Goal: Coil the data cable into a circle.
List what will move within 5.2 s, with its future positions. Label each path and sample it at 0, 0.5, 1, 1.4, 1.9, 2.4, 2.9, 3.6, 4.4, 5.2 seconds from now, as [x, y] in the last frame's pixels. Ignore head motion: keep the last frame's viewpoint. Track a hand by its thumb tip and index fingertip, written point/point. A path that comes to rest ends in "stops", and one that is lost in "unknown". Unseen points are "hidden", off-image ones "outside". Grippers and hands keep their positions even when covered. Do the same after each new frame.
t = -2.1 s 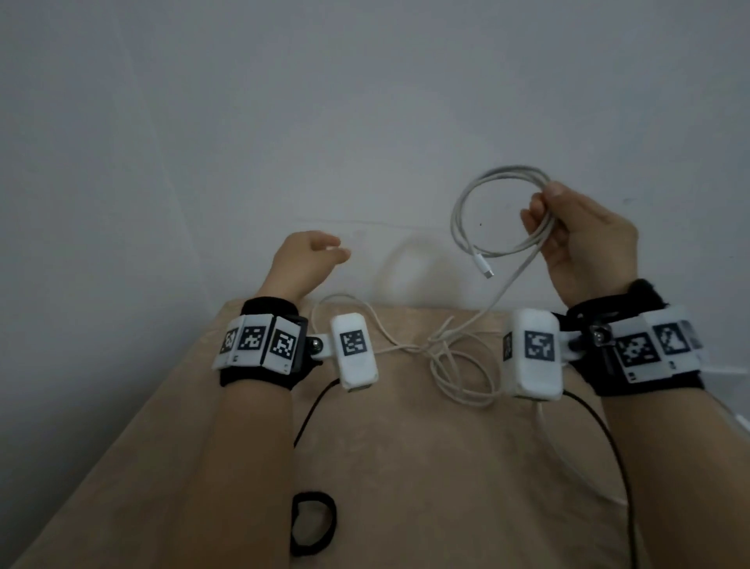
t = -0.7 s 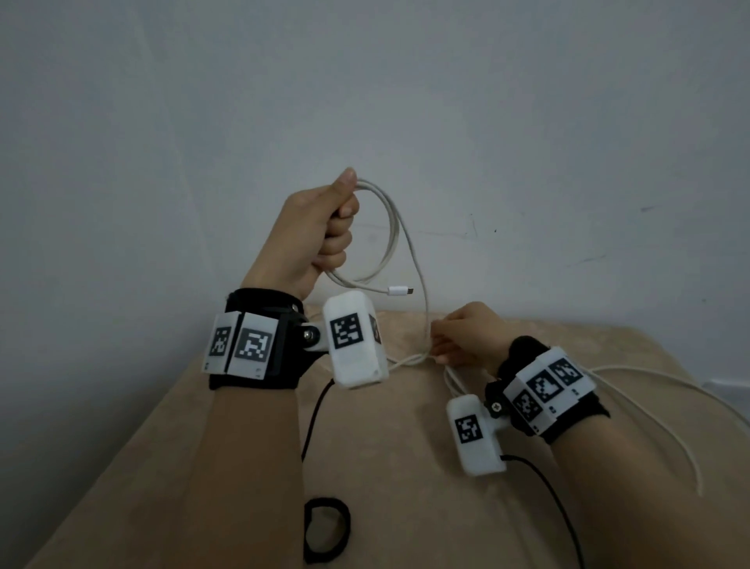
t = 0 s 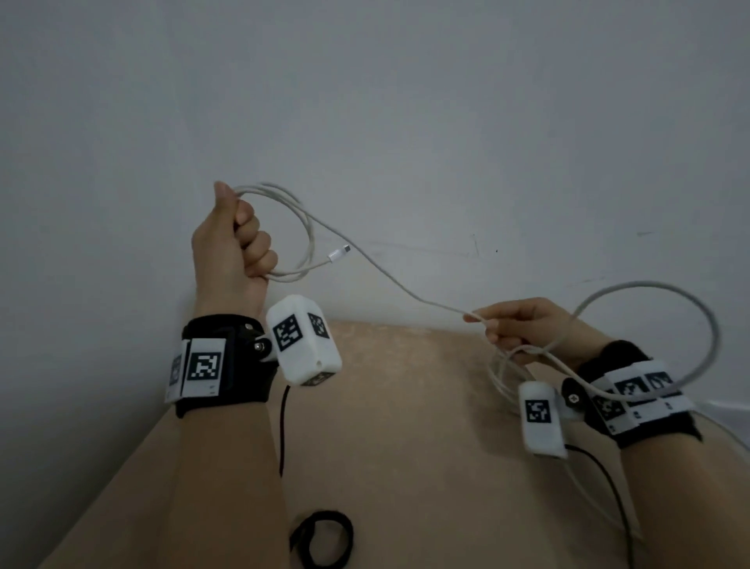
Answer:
white data cable: [311, 229] [350, 259] [430, 264] [442, 249] [443, 242] [447, 238] [471, 236] [478, 240] [498, 257] [472, 304]
left hand: [222, 181]/[241, 222] [311, 203]/[307, 238] [386, 184]/[370, 230] [366, 188]/[368, 232] [353, 194]/[364, 230] [356, 188]/[373, 232] [373, 184]/[391, 231] [383, 195]/[402, 240] [408, 221]/[417, 246] [432, 244]/[417, 277]
right hand: [476, 321]/[466, 321] [525, 260]/[509, 258] [419, 319]/[411, 311] [465, 275]/[445, 271] [436, 300]/[425, 258] [453, 276]/[464, 254] [460, 270]/[469, 271] [456, 264]/[464, 255] [520, 247]/[497, 227] [476, 271]/[458, 268]

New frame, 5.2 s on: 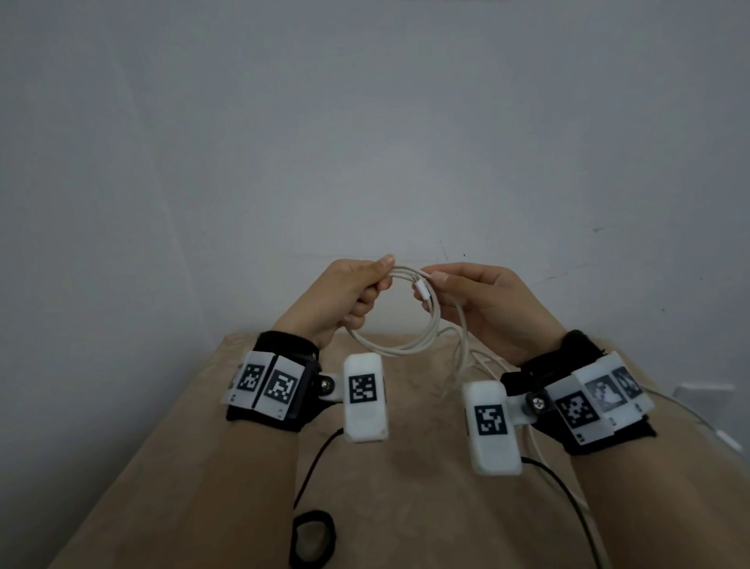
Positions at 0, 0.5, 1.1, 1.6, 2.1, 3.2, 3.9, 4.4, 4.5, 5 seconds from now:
white data cable: [435, 310] [418, 274] [425, 276] [440, 286] [439, 345] [424, 279] [441, 283] [444, 341] [441, 340] [422, 310]
left hand: [393, 255]/[380, 288] [349, 225]/[351, 255] [359, 230]/[363, 259] [373, 249]/[375, 271] [418, 278]/[411, 329] [360, 218]/[353, 260] [367, 240]/[365, 268] [409, 271]/[397, 314] [417, 279]/[393, 312] [383, 251]/[357, 279]
right hand: [436, 277]/[420, 275] [438, 267]/[418, 274] [429, 257]/[413, 243] [438, 263]/[425, 252] [410, 306]/[400, 314] [411, 289]/[410, 288] [436, 264]/[418, 262] [415, 304]/[414, 326] [413, 302]/[411, 322] [451, 317]/[429, 316]

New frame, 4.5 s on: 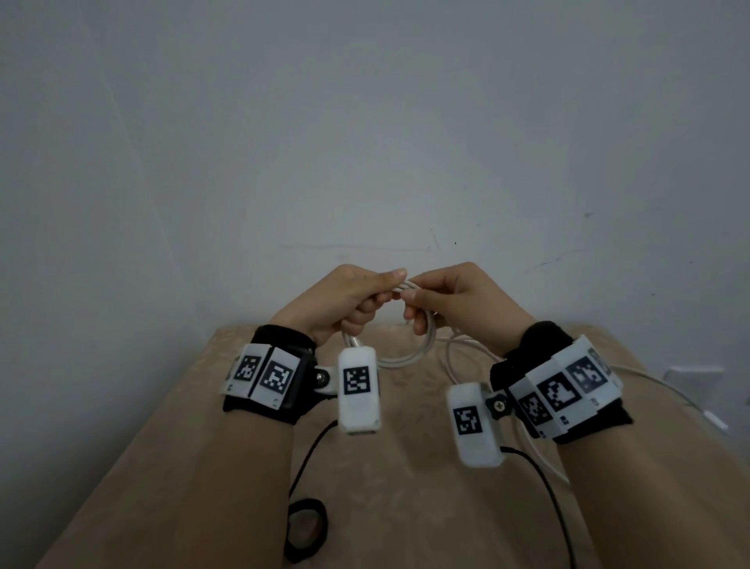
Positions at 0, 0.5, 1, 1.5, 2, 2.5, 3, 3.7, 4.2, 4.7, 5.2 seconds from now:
white data cable: [431, 327] [412, 298] [319, 262] [377, 274] [375, 273] [403, 285] [371, 270] [368, 276] [365, 276] [316, 258] [359, 274]
left hand: [407, 267]/[382, 300] [371, 239]/[346, 267] [246, 214]/[235, 250] [322, 218]/[302, 250] [316, 214]/[296, 247] [352, 224]/[325, 256] [310, 218]/[294, 254] [309, 232]/[294, 263] [306, 229]/[291, 263] [246, 210]/[232, 244] [306, 217]/[282, 247]
right hand: [403, 291]/[401, 310] [441, 305]/[420, 304] [479, 292]/[482, 306] [448, 279]/[426, 254] [405, 336]/[399, 319] [431, 297]/[432, 303] [463, 271]/[442, 247] [478, 260]/[446, 248] [452, 269]/[435, 252] [416, 284]/[440, 253] [408, 304]/[413, 266]

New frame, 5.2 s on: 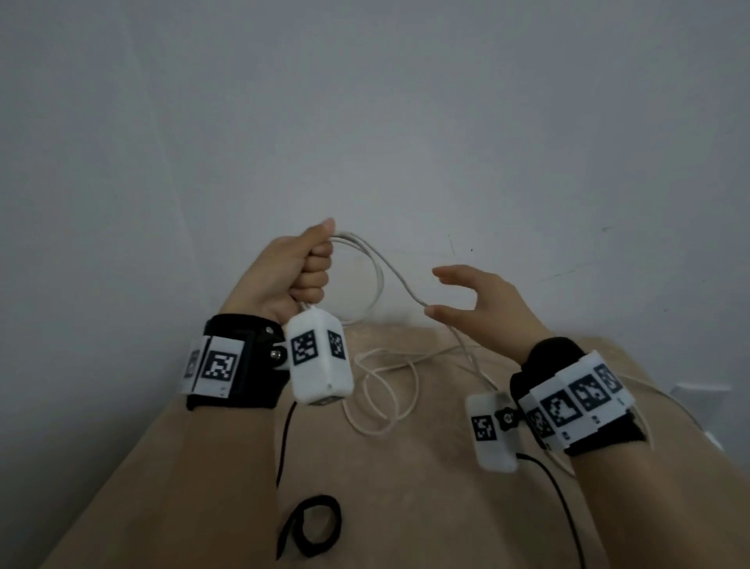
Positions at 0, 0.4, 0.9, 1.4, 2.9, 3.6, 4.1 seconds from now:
white data cable: [381, 276] [412, 289] [428, 261] [457, 269] [451, 272] [454, 275] [465, 273]
left hand: [332, 217]/[308, 245] [374, 225]/[346, 252] [361, 201]/[350, 237] [383, 223]/[379, 253] [358, 225]/[379, 245] [371, 226]/[375, 257] [374, 231]/[381, 262]
right hand: [427, 307]/[431, 270] [439, 260]/[428, 268] [438, 250]/[408, 265] [460, 250]/[443, 260] [454, 247]/[443, 275] [456, 246]/[445, 284] [480, 237]/[466, 287]

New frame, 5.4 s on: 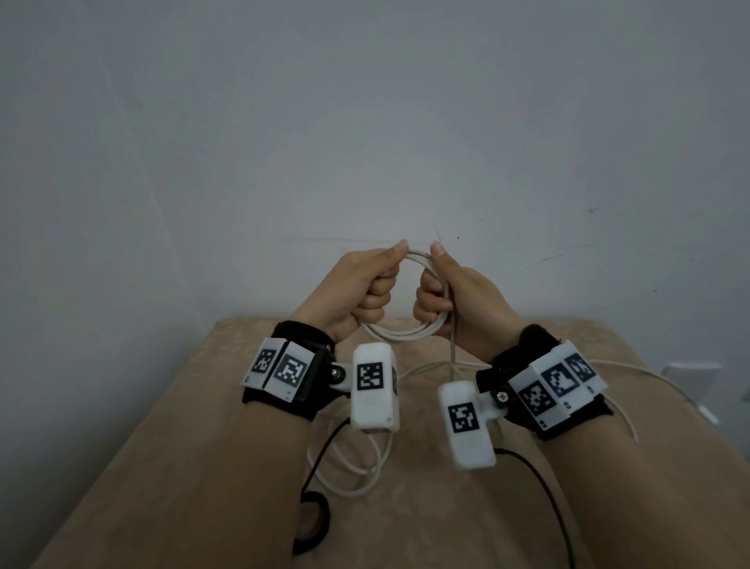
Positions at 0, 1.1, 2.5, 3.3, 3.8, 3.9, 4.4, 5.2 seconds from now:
white data cable: [446, 293] [426, 322] [418, 268] [417, 267] [431, 274] [431, 272] [431, 278] [432, 287]
left hand: [403, 241]/[374, 269] [398, 261]/[378, 296] [347, 215]/[349, 248] [342, 228]/[345, 257] [368, 225]/[367, 258] [366, 222]/[363, 257] [371, 213]/[360, 253] [367, 227]/[371, 262]
right hand: [434, 238]/[437, 289] [415, 305]/[394, 299] [407, 297]/[415, 317] [409, 292]/[396, 278] [422, 265]/[433, 270] [417, 265]/[433, 265] [430, 262]/[419, 277] [422, 274]/[413, 281]

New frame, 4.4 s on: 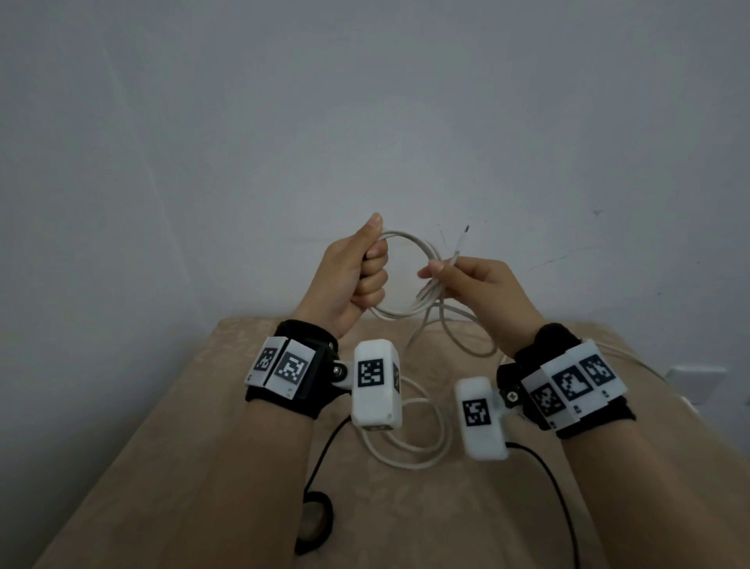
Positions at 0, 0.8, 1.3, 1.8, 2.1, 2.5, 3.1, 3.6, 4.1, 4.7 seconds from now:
white data cable: [436, 279] [437, 289] [430, 342] [431, 347] [422, 317] [407, 298] [359, 255] [399, 268] [400, 246] [424, 240]
left hand: [376, 214]/[365, 254] [372, 228]/[376, 263] [422, 251]/[413, 320] [400, 293]/[403, 328] [392, 248]/[399, 289] [374, 232]/[363, 275] [296, 198]/[293, 233] [341, 210]/[340, 241] [318, 196]/[332, 227] [330, 214]/[352, 233]
right hand: [435, 263]/[424, 279] [427, 275]/[418, 282] [401, 310]/[412, 331] [398, 310]/[404, 323] [420, 280]/[426, 295] [435, 291]/[436, 301] [447, 249]/[444, 266] [429, 256]/[430, 271] [426, 245]/[407, 247] [429, 245]/[409, 255]

